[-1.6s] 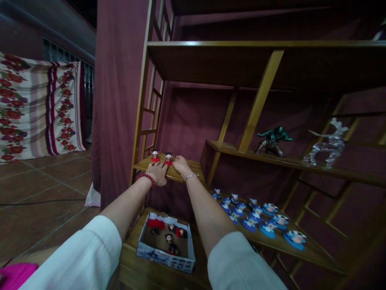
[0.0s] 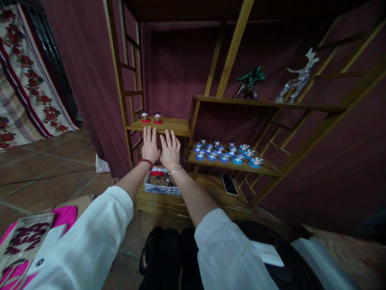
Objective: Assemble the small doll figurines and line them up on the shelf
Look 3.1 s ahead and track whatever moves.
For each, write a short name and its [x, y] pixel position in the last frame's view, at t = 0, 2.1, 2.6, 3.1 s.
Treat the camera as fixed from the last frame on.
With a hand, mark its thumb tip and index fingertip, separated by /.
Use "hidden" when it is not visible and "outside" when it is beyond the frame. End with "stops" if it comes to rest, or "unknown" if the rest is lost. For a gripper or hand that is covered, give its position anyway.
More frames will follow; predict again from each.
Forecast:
right hand: [163, 149]/[161, 136] [176, 184]/[173, 183] [173, 182]/[173, 183] [173, 181]/[174, 179]

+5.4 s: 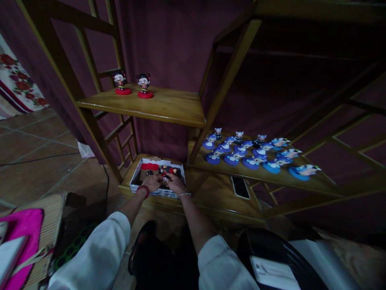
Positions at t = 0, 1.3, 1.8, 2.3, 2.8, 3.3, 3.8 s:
right hand: [166, 179]/[165, 174] [167, 185]/[168, 184] [167, 186]/[168, 186] [167, 185]/[168, 185] [168, 186]/[168, 185] [166, 188]/[166, 186] [165, 189]/[165, 187]

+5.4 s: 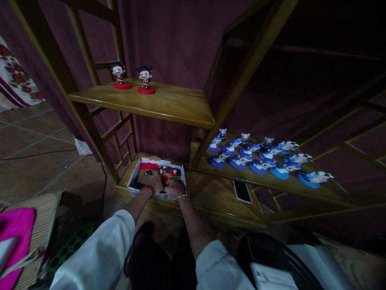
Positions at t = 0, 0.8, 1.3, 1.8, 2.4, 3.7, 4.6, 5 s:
small black-haired doll figurine: [163, 181] [163, 180] [163, 179] [162, 178] [163, 179] [171, 183] [172, 203] [174, 219]
round red figurine base: [165, 179] [166, 182] [165, 182] [164, 181] [164, 182] [164, 181] [163, 203] [162, 220]
right hand: [163, 191]/[164, 189] [162, 191]/[164, 190] [162, 190]/[164, 186] [163, 189]/[164, 186] [162, 188]/[164, 184] [169, 188]/[169, 183] [169, 209]/[169, 204] unknown

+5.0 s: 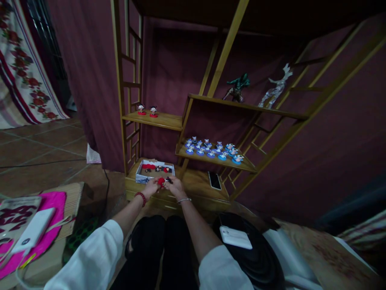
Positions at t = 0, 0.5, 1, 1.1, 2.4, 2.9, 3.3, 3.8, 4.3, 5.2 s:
small black-haired doll figurine: [167, 180] [169, 187] [168, 191] [169, 192] [167, 193] [166, 193] [163, 196] stops
round red figurine base: [161, 182] [159, 189] [158, 194] [158, 194] [158, 197] [158, 200] [156, 201] [155, 206] stops
left hand: [162, 186]/[163, 177] [161, 196]/[162, 183] [162, 202]/[161, 186] [162, 202]/[161, 186] [160, 207]/[160, 189] [161, 207]/[161, 192] [157, 207]/[160, 194] [152, 205]/[159, 205] stops

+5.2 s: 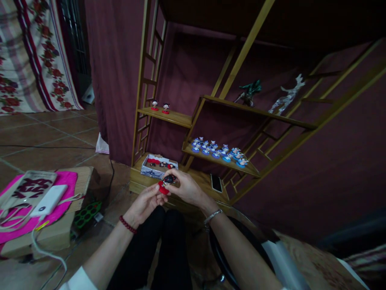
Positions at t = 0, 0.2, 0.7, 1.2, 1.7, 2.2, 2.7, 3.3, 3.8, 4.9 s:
small black-haired doll figurine: [169, 180] [169, 180] [169, 179] [170, 179] [167, 176] [165, 170] [163, 157] [164, 147] [166, 144] [169, 129]
round red figurine base: [163, 188] [164, 188] [164, 187] [164, 186] [162, 186] [161, 179] [161, 164] [163, 152] [164, 148] [168, 134]
left hand: [161, 187]/[167, 188] [161, 187]/[167, 188] [163, 189]/[166, 183] [165, 191]/[166, 180] [162, 186]/[165, 180] [160, 180]/[162, 175] [161, 166]/[163, 163] [163, 154]/[164, 153] [164, 150]/[165, 148] [168, 135]/[164, 133]
right hand: [168, 185]/[164, 179] [168, 185]/[164, 179] [168, 185]/[166, 179] [167, 184]/[167, 178] [165, 184]/[163, 173] [163, 178]/[162, 165] [161, 168]/[161, 157] [161, 156]/[163, 151] [163, 151]/[165, 145] [166, 136]/[169, 131]

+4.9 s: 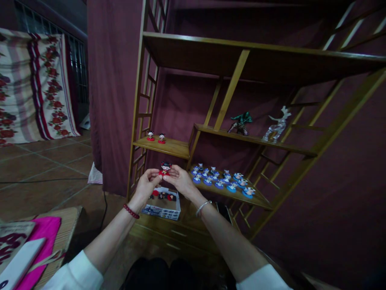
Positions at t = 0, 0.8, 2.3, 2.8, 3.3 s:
small black-haired doll figurine: [165, 168] [173, 149] hidden [177, 140] [174, 140]
round red figurine base: [164, 174] [171, 155] hidden [176, 144] [174, 144]
left hand: [164, 176]/[160, 172] [164, 163]/[168, 154] [175, 154]/[173, 147] [177, 156]/[174, 146] [178, 157]/[174, 146]
right hand: [162, 178]/[165, 169] [170, 158]/[172, 151] unknown

